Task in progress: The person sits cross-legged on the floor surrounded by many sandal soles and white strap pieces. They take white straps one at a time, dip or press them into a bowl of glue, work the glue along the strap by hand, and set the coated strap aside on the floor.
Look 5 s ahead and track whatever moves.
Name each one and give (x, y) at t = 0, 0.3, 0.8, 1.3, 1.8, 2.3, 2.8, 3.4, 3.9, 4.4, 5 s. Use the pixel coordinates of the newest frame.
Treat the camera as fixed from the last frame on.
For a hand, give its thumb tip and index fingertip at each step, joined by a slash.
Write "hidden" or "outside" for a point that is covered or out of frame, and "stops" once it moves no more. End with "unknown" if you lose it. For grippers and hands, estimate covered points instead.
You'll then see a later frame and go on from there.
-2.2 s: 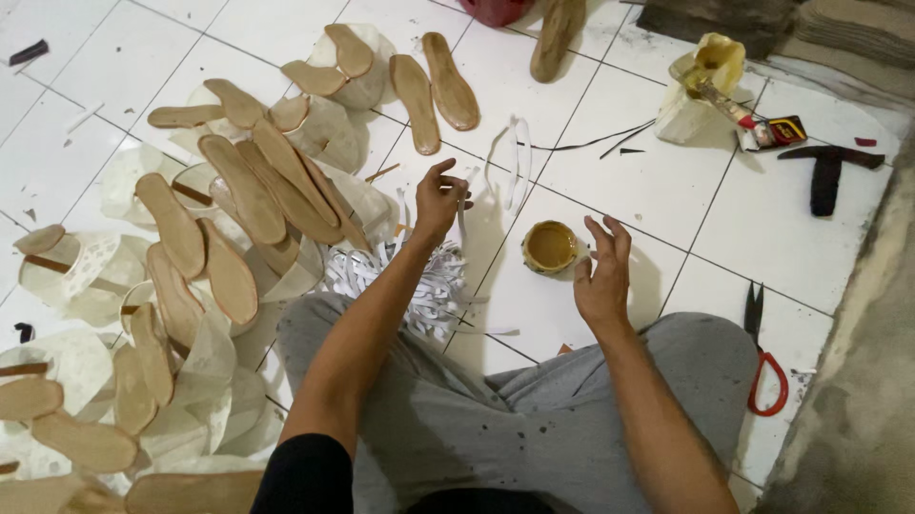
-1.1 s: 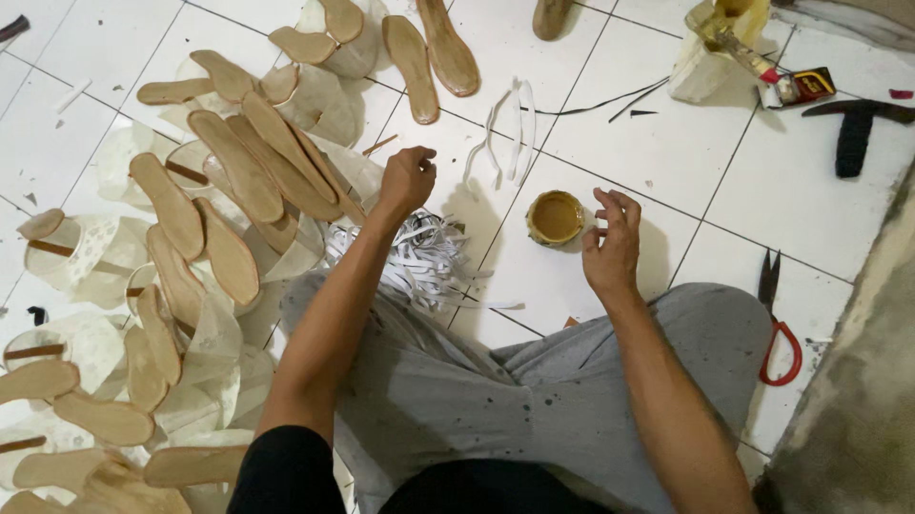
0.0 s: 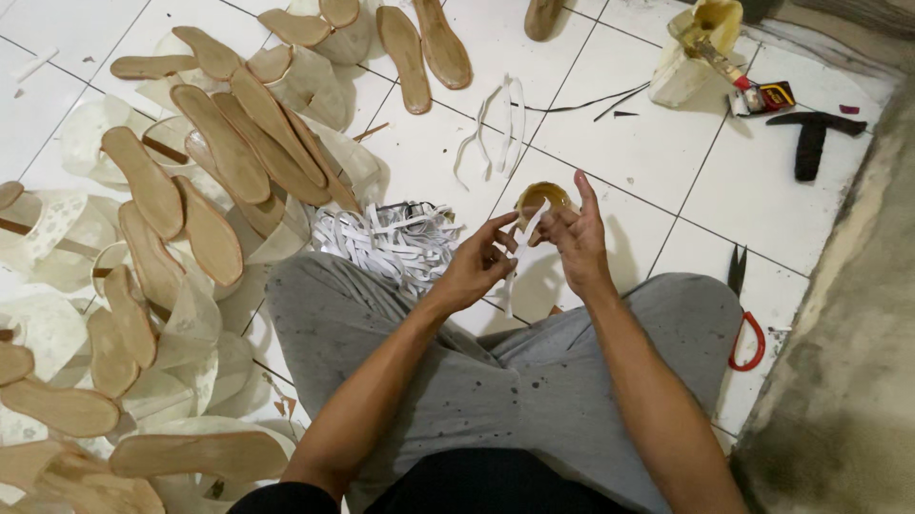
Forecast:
white strap: (526, 233) (521, 235) (519, 237) (510, 253) (475, 267) (492, 257) (488, 256) (477, 241) (514, 253) (503, 242) (490, 251)
left hand: (516, 264)/(518, 216) (510, 249)/(507, 221) (488, 242)/(485, 226) (498, 244)/(499, 232) (483, 239)/(487, 226) (492, 242)/(496, 227) (491, 245)/(499, 228) (443, 209)/(427, 193) (496, 241)/(498, 210) (512, 248)/(516, 231) (498, 232)/(503, 219)
right hand: (546, 217)/(578, 171) (526, 237)/(559, 178) (518, 244)/(542, 186) (521, 242)/(544, 189) (576, 237)/(553, 196) (572, 245)/(543, 223) (552, 250)/(508, 212) (509, 262)/(525, 197) (527, 254)/(545, 191) (567, 229)/(557, 197) (563, 243)/(538, 216)

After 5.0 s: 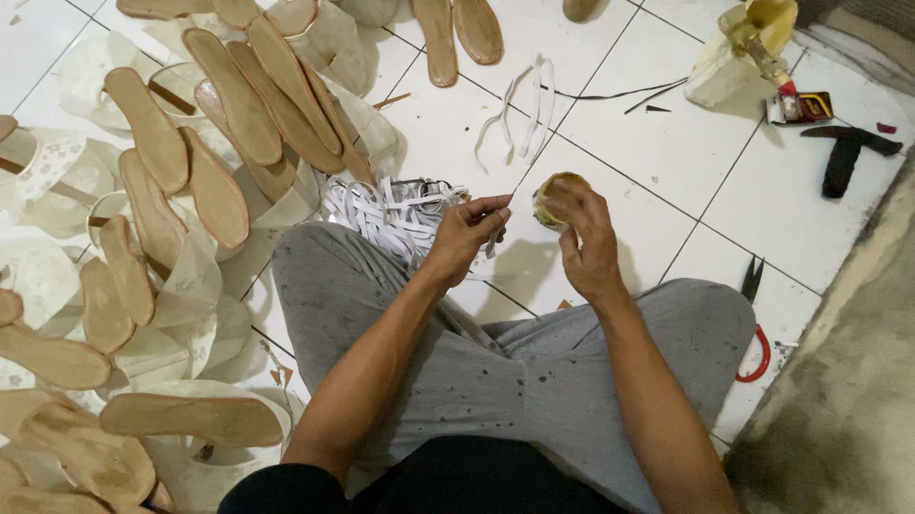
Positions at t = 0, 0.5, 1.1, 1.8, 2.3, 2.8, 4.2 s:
white strap: (495, 233) (496, 233) (462, 125) (471, 110) stops
white strap: hidden hidden (497, 275) (497, 275) (492, 244) (496, 228) (510, 221)
left hand: (506, 213)/(511, 202) (508, 214)/(516, 204) (470, 99)/(467, 94) (491, 166)/(494, 154) (498, 278)/(501, 269) (498, 219)/(500, 211) (460, 186)/(446, 168)
right hand: (569, 230)/(547, 201) (562, 231)/(529, 201) (586, 218)/(583, 176) (582, 219)/(582, 181) (593, 225)/(591, 187) (590, 236)/(566, 204) (527, 230)/(555, 179)

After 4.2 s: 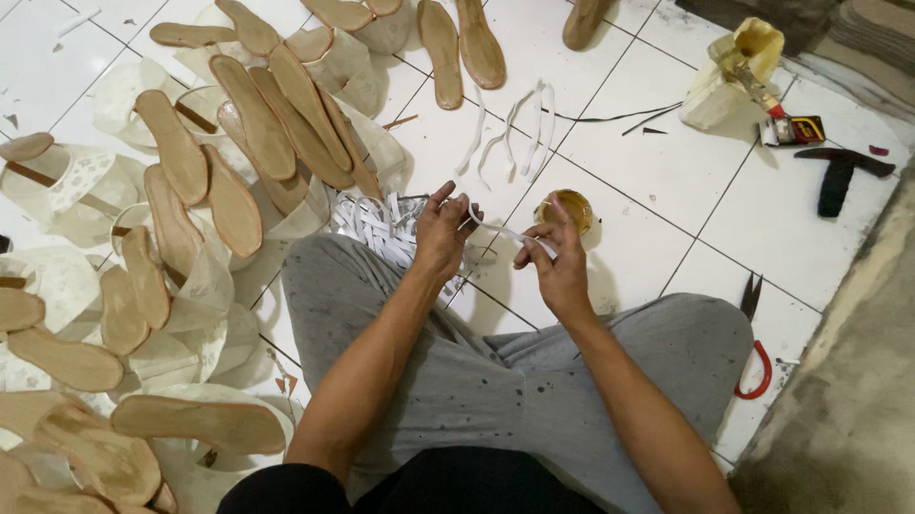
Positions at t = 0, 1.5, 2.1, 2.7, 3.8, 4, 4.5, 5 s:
white strap: (509, 233) (498, 246) (438, 138) (467, 114) (444, 139) stops
bunch of white straps: (395, 233) (395, 233) (395, 233) (395, 233) (459, 245) (461, 246) (447, 244) (447, 244)
left hand: (463, 201)/(451, 185) (503, 229)/(513, 212) (439, 110)/(437, 100) (453, 145)/(458, 128) (444, 234)/(451, 218) (440, 227)/(443, 214) (462, 232)/(475, 226) (482, 253)/(475, 239)
right hand: (525, 242)/(552, 195) (556, 249)/(530, 216) (581, 235)/(584, 191) (579, 232)/(584, 192) (583, 232)/(584, 195) (581, 233)/(582, 196) (582, 235)/(581, 200) (580, 236)/(577, 202)

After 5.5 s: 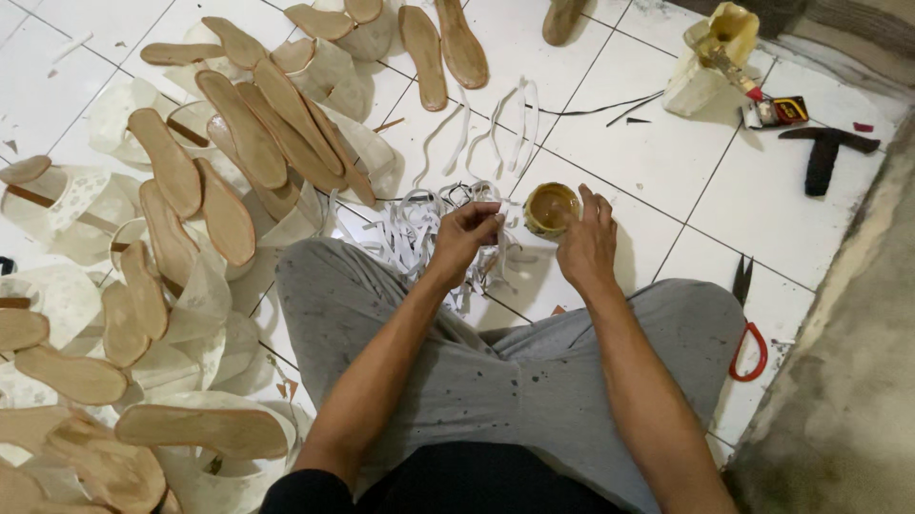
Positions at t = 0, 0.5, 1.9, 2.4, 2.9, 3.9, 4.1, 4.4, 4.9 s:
white strap: (503, 231) (501, 232) (524, 234) (497, 227) (496, 233) (498, 229) (487, 217) (484, 202) (504, 211)
left hand: (497, 218)/(501, 210) (498, 223)/(502, 217) (519, 242)/(522, 223) (497, 224)/(499, 212) (500, 221)/(508, 205) (495, 214)/(511, 197) (485, 209)/(490, 192) (484, 194)/(479, 182) (492, 191)/(486, 172)
right hand: (573, 237)/(555, 207) (559, 238)/(536, 210) (530, 235)/(552, 182) (565, 232)/(553, 199) (553, 240)/(524, 198) (547, 234)/(519, 192) (558, 230)/(539, 186) (562, 214)/(576, 175) (505, 239)/(545, 175)

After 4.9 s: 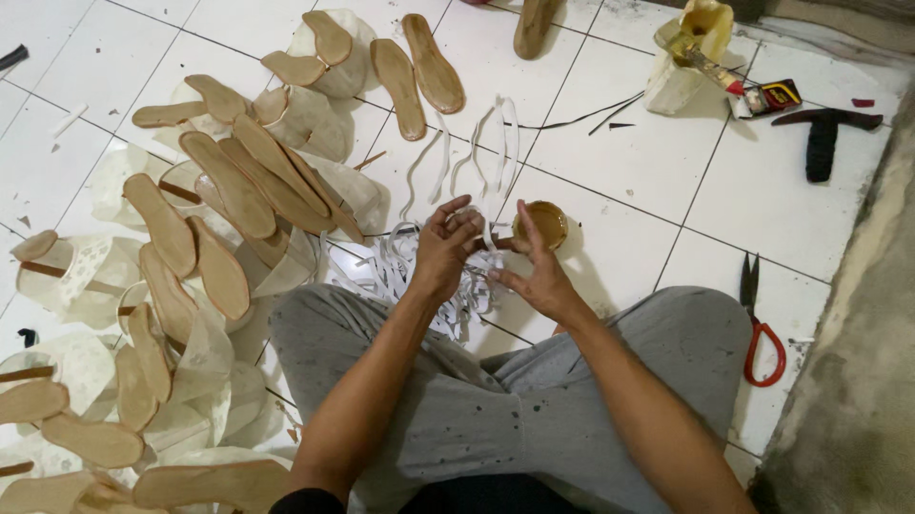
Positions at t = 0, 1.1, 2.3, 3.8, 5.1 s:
white strap: (489, 243) (526, 143) (526, 131) stops
white strap: hidden hidden (482, 247) (484, 247) (502, 254)
left hand: (475, 222)/(468, 202) (535, 106)/(544, 90) (488, 245)/(477, 235) (466, 227)/(457, 209) (498, 253)/(504, 241)
right hand: (493, 271)/(527, 200) (606, 211)/(634, 184) (567, 232)/(559, 199) (485, 276)/(506, 212) (520, 244)/(513, 219)

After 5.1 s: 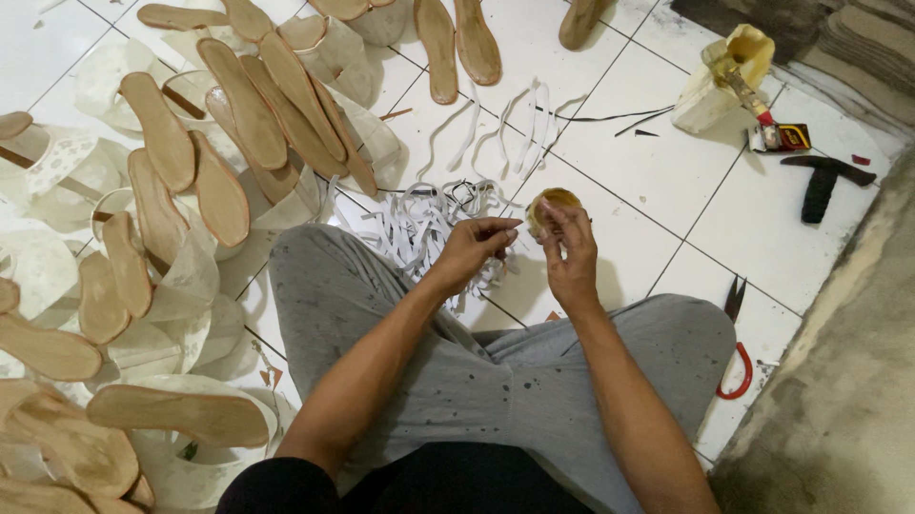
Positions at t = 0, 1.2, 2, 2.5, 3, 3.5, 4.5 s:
white strap: (512, 240) (499, 228) (585, 139) (571, 136) (559, 136) stops
white strap: hidden hidden hidden hidden (446, 173) (473, 214) (525, 221)
left hand: (512, 237)/(519, 226) (493, 214)/(498, 196) (439, 192)/(435, 168) (440, 192)/(429, 177) (454, 171)/(456, 152) (476, 196)/(485, 177) (526, 235)/(527, 219)
right hand: (540, 230)/(539, 202) (528, 232)/(565, 181) (595, 120)/(653, 76) (578, 119)/(624, 77) (587, 208)/(578, 172) (583, 243)/(562, 226) (533, 213)/(580, 163)

